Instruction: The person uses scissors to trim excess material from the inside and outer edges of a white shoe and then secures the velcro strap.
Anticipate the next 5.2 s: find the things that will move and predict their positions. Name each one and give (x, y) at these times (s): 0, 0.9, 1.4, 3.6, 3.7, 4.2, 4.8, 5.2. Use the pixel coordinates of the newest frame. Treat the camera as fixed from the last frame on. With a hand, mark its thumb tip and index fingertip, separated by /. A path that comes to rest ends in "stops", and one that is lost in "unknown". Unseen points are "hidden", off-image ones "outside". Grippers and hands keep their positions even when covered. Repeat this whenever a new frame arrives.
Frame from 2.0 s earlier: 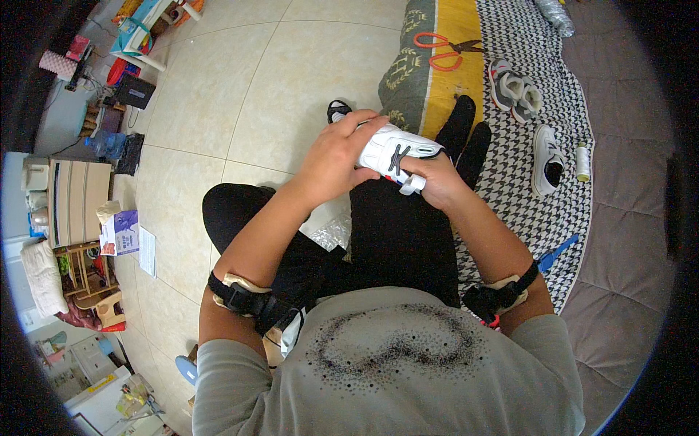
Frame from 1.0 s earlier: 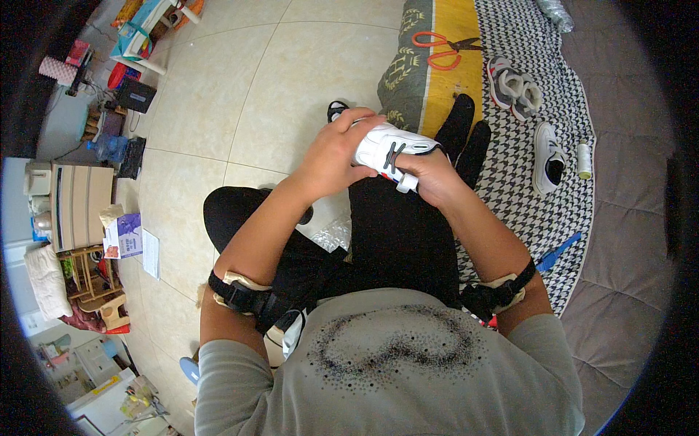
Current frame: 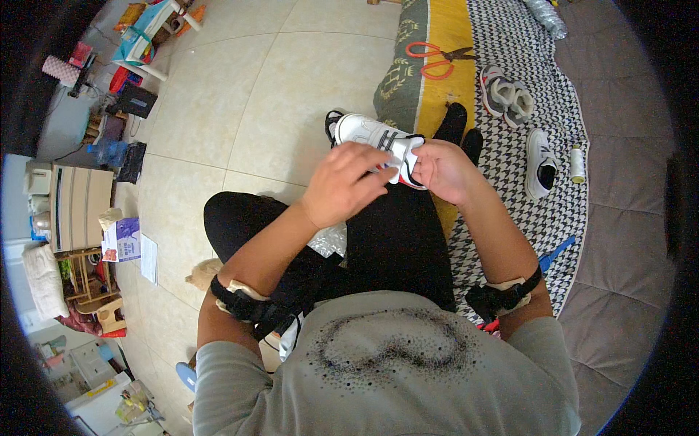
white sneaker with red and blue stripes: (382, 146) (389, 157) (383, 158) (389, 164) (386, 164) (390, 169) stops
left hand: (383, 192)/(392, 173) (385, 134)/(393, 131) (381, 98)/(386, 92) (370, 129)/(371, 127) (368, 128)/(367, 123) (359, 153)/(360, 137) (371, 148)/(367, 139) (365, 138)/(364, 133)
right hand: (415, 149)/(398, 143) (410, 146)/(394, 146) (407, 144)/(397, 153) (373, 151)/(381, 149) (371, 152)/(377, 150) (372, 145)/(371, 154) (378, 149)/(374, 154) (382, 148)/(378, 156)

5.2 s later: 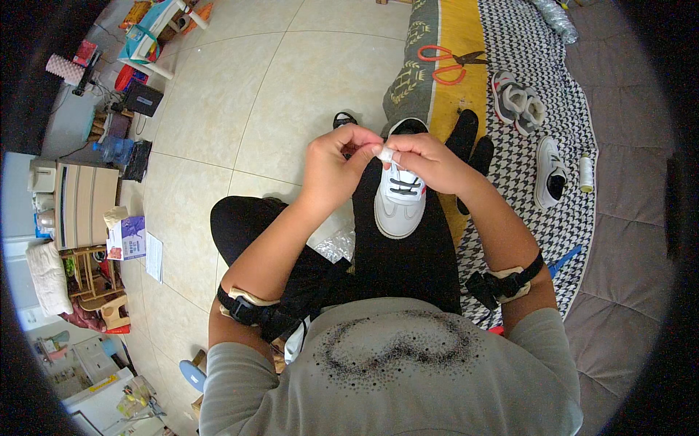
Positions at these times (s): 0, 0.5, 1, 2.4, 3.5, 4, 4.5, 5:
left hand: (377, 148)/(376, 143) (388, 161)/(381, 144) (383, 154)/(378, 153) (371, 179)/(371, 170) (373, 166)/(367, 164) (375, 178)/(374, 173) (377, 179)/(373, 176) (371, 185)/(366, 179)

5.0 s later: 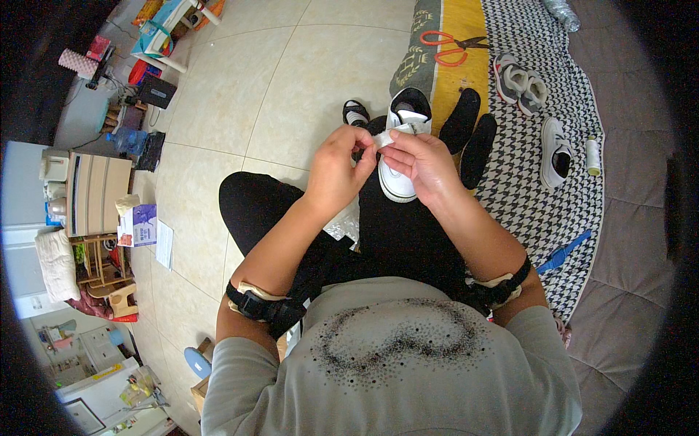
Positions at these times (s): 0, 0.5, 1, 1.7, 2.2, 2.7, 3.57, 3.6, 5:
white sneaker with red and blue stripes: (403, 137) (403, 136) (403, 136) (439, 132) (518, 119) (507, 118) (507, 120) (508, 121) (420, 128)
orange-handled scissors: (455, 46) (455, 46) (455, 46) (455, 46) (455, 46) (455, 46) (458, 47) (457, 47) (362, 126)
left hand: (372, 149)/(367, 143) (379, 145)/(376, 138) (369, 145)/(364, 142) (371, 83)/(371, 83) (468, 67)/(468, 68) (476, 72)/(475, 70) (443, 51)/(444, 38) (443, 53)/(444, 40) (391, 156)/(377, 137)
right hand: (396, 131)/(389, 137) (395, 131)/(388, 138) (394, 132)/(386, 137) (433, 138)/(424, 137) (513, 114)/(507, 118) (507, 112)/(502, 118) (495, 113)/(491, 116) (495, 114)/(491, 117) (403, 135)/(395, 123)

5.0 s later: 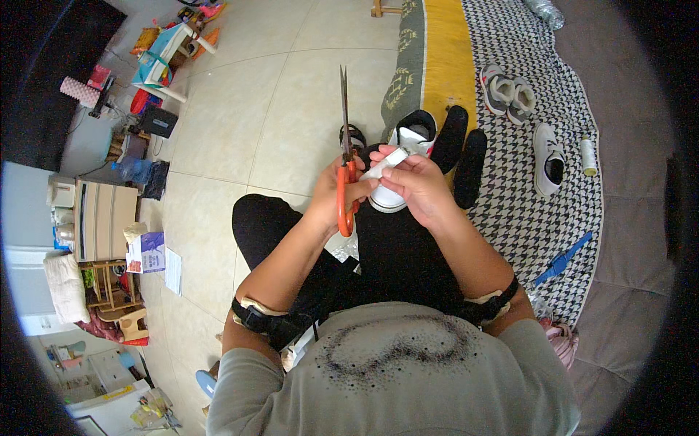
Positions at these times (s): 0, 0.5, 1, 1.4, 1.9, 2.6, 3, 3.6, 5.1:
white sneaker with red and blue stripes: (403, 155) (401, 152) (400, 154) (398, 156) (399, 154) (399, 154) (400, 155) (401, 156) (523, 117)
orange-handled scissors: (347, 159) (341, 154) (323, 189) (331, 189) (335, 183) (336, 182) (338, 183) (339, 183) (471, 111)
left hand: (377, 185)/(363, 167) (373, 175)/(359, 162) (314, 211)/(311, 179) (321, 213)/(319, 179) (324, 204)/(321, 172) (322, 199)/(321, 169) (323, 202)/(324, 170) (325, 202)/(324, 170) (455, 116)/(449, 112)
right hand: (387, 165)/(379, 152) (378, 168)/(376, 170) (378, 163)/(376, 164) (379, 170)/(375, 166) (381, 173)/(378, 166) (383, 170)/(379, 164) (385, 170)/(381, 163) (388, 168)/(384, 163) (508, 106)/(508, 109)

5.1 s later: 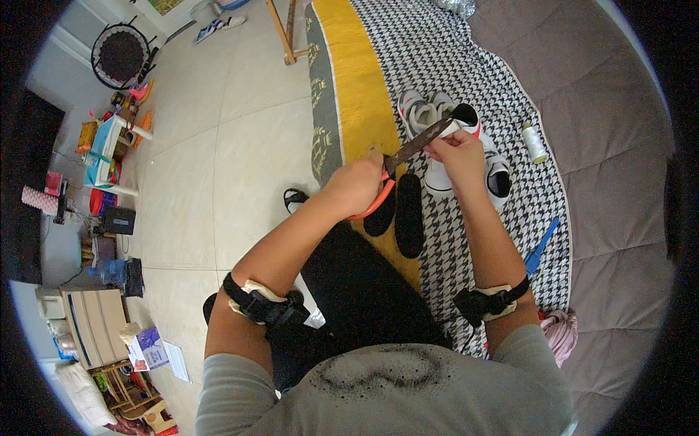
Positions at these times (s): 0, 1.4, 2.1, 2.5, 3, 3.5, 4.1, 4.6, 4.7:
white sneaker with red and blue stripes: (449, 147) (436, 133) (374, 230) (319, 322) (315, 300) (316, 300) (314, 299) (322, 300) (320, 299)
orange-handled scissors: (391, 163) (371, 154) (296, 193) (287, 236) (267, 226) (262, 217) (257, 248) (271, 235) (272, 230)
left hand: (377, 174)/(370, 171) (385, 173)/(388, 172) (349, 221)/(334, 204) (317, 284)/(323, 266) (289, 264)/(284, 242) (297, 239)/(287, 219) (287, 258)/(280, 253) (303, 248)/(286, 236) (302, 245)/(286, 231)
right hand: (430, 142)/(431, 144) (425, 128)/(425, 117) (369, 227)/(360, 206) (360, 256)/(343, 243) (324, 277)/(321, 265) (315, 257)/(300, 258) (298, 251)/(306, 255) (300, 258)/(312, 260) (300, 261)/(310, 262)

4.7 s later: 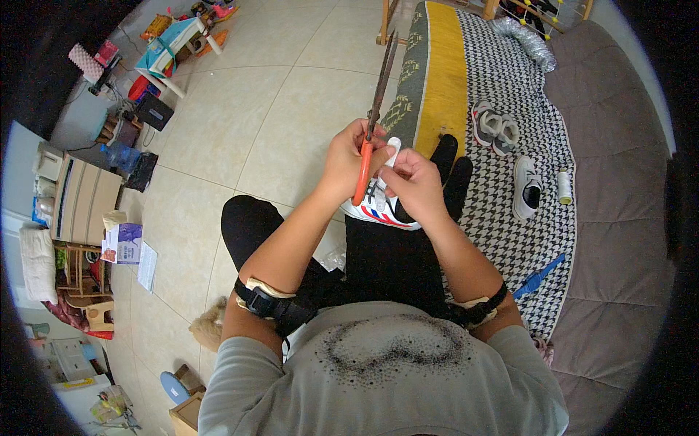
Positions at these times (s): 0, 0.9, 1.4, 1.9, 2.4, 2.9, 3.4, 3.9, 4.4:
white sneaker with red and blue stripes: (381, 208) (385, 202) (388, 201) (389, 200) stops
orange-handled scissors: (370, 130) (383, 153) (392, 154) (394, 153) (394, 150) (390, 148) stops
left hand: (391, 152)/(381, 137) (396, 171)/(388, 159) (404, 172)/(398, 157) (408, 173)/(401, 157) (411, 172)/(403, 154) (409, 163)/(400, 152) (403, 160)/(400, 150) (408, 159)/(404, 154) (401, 159)/(401, 152)
right hand: (382, 165)/(389, 171) (409, 146)/(407, 145) (401, 148)/(407, 152) (414, 133)/(412, 148) (409, 160)/(409, 157) (412, 145)/(410, 153) (417, 155)/(409, 153) (418, 150)/(411, 152) (427, 144)/(414, 150)

